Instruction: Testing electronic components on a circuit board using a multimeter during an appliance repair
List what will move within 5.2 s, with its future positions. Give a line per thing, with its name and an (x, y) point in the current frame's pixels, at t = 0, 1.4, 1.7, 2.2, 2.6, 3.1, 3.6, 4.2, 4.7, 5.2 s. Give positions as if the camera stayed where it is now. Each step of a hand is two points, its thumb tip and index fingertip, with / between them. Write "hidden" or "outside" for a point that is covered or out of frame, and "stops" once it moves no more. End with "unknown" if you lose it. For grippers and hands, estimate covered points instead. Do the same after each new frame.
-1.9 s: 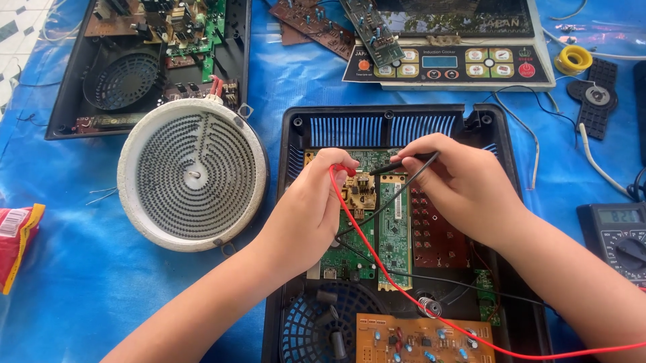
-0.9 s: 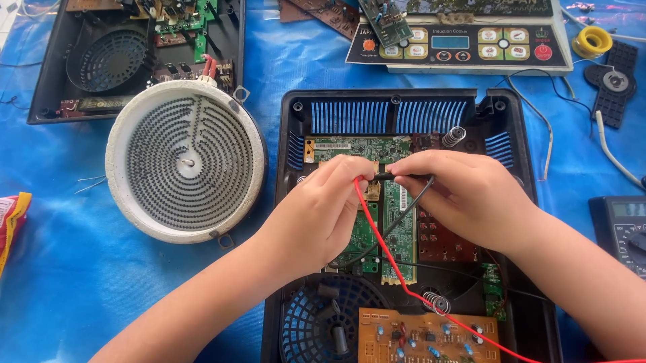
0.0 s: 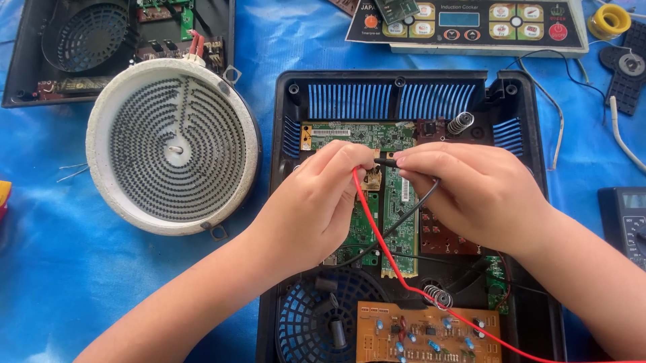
red multimeter probe: (355, 170) (345, 151) (344, 150) (346, 151) (347, 155) (349, 157) (351, 159) (350, 161) (355, 162) (356, 165)
black multimeter probe: (398, 164) (412, 136) (405, 140) (399, 163) (383, 168) (378, 168) stops
left hand: (348, 180)/(373, 164) (343, 163)/(363, 154) (343, 163)/(363, 157) (342, 161)/(362, 155) (344, 163)/(367, 153) (347, 164)/(367, 158) (349, 166)/(370, 159) (347, 166)/(368, 158) (351, 168)/(372, 158) (351, 171)/(372, 158)
right hand: (411, 176)/(404, 163) (433, 134)/(425, 123) (427, 139)/(416, 133) (423, 168)/(406, 148) (411, 182)/(389, 167) (415, 180)/(387, 172) (408, 183)/(386, 172) (411, 182)/(388, 172) (418, 177)/(389, 170) (410, 184)/(386, 178)

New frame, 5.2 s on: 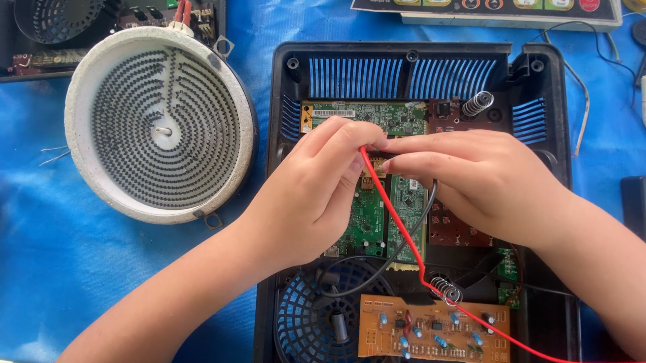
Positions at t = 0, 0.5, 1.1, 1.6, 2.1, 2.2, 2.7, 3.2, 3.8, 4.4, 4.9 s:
red multimeter probe: (363, 150) (362, 150) (362, 150) (339, 134) (345, 134) (344, 134) (339, 134) (327, 132) (330, 129) (332, 139) (331, 137)
left hand: (358, 158)/(382, 143) (358, 156)/(382, 145) (358, 158)/(382, 144) (339, 144)/(364, 132) (347, 143)/(367, 136) (345, 142)/(366, 135) (338, 142)/(356, 141) (326, 135)/(348, 137) (332, 135)/(349, 137) (332, 144)/(351, 139) (332, 144)/(352, 137)
right hand: (421, 172)/(395, 164) (423, 171)/(394, 163) (421, 172)/(395, 162) (436, 166)/(397, 165) (413, 186)/(391, 175) (413, 184)/(390, 175) (420, 179)/(391, 174) (430, 174)/(403, 170) (420, 178)/(398, 174) stops

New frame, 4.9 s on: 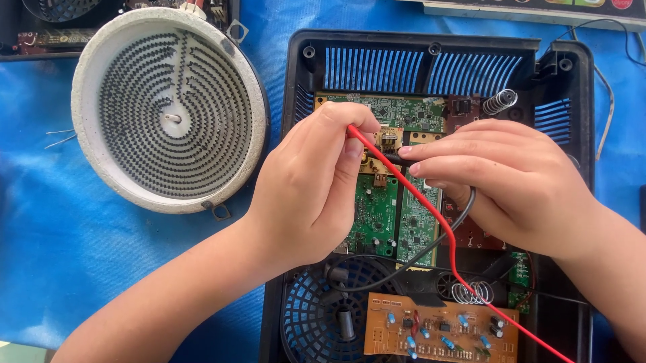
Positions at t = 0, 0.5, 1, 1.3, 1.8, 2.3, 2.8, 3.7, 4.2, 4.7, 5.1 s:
red multimeter probe: (352, 132) (350, 130) (343, 117) (346, 119) (352, 127) (386, 109) (426, 94) (424, 98) (416, 98) stops
black multimeter probe: (402, 160) (401, 161) (422, 146) (426, 148) (408, 147) (477, 101) (480, 111) (476, 112) (464, 115) (454, 115) (454, 115)
left hand: (354, 140)/(374, 134) (353, 138)/(372, 134) (348, 126)/(362, 130) (347, 127)/(365, 131) (352, 133)/(372, 128) (384, 116)/(406, 102) (419, 97)/(437, 96) (412, 101)/(431, 101) (403, 104)/(428, 96) (411, 101)/(428, 96) (410, 99)/(427, 95)
right hand: (442, 180)/(416, 170) (442, 183)/(417, 173) (448, 147)/(424, 143) (452, 150)/(428, 142) (444, 164)/(420, 145) (500, 109)/(494, 88) (506, 105)/(499, 78) (495, 108)/(491, 92) (485, 118)/(475, 102) (476, 122)/(463, 108) (474, 123)/(465, 108)

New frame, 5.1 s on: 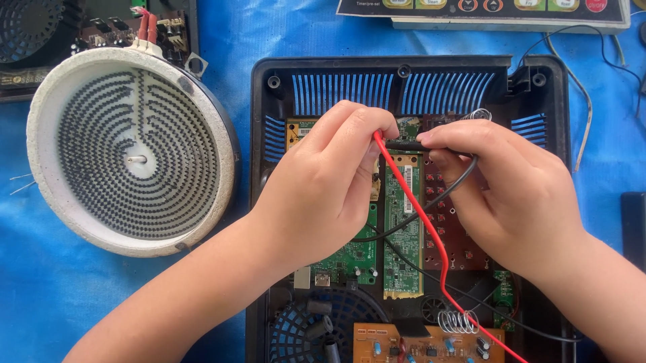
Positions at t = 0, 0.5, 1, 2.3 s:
red multimeter probe: (378, 136) (381, 138) (388, 141) (618, 185)
black multimeter probe: (422, 146) (423, 147) (419, 149) (610, 154)
left hand: (371, 143)/(389, 137) (373, 145)/(391, 138) (372, 149)/(395, 138) outside
right hand: (443, 155)/(432, 140) (443, 155)/(429, 142) (440, 157)/(423, 144) outside

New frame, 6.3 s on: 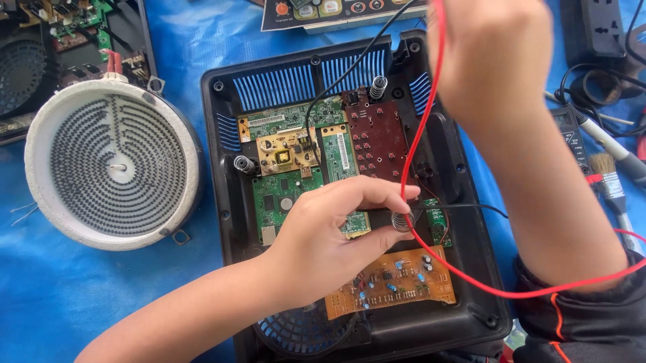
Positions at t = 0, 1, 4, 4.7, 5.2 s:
red multimeter probe: (438, 10) (331, 108) outside hidden hidden
left hand: (396, 231)/(401, 211) (410, 242)/(407, 223) (355, 256)/(398, 252) (360, 255)/(399, 250) (362, 252)/(401, 248)
right hand: (436, 4)/(450, 13) (340, 80)/(328, 79) outside (519, 347)/(515, 327) outside

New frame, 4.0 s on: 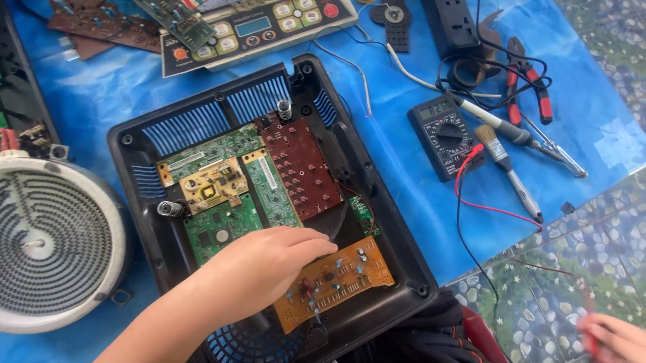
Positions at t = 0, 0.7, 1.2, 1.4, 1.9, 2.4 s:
left hand: (294, 263)/(332, 248) (298, 261)/(331, 246) (298, 257)/(332, 244) (303, 252)/(337, 231) (218, 289)/(223, 250) (205, 354)/(186, 299)
right hand: (591, 327)/(576, 325) (480, 302)/(474, 285) (631, 233)/(622, 222) (558, 177)/(544, 169) (516, 139)/(505, 126) (460, 77)/(441, 81)

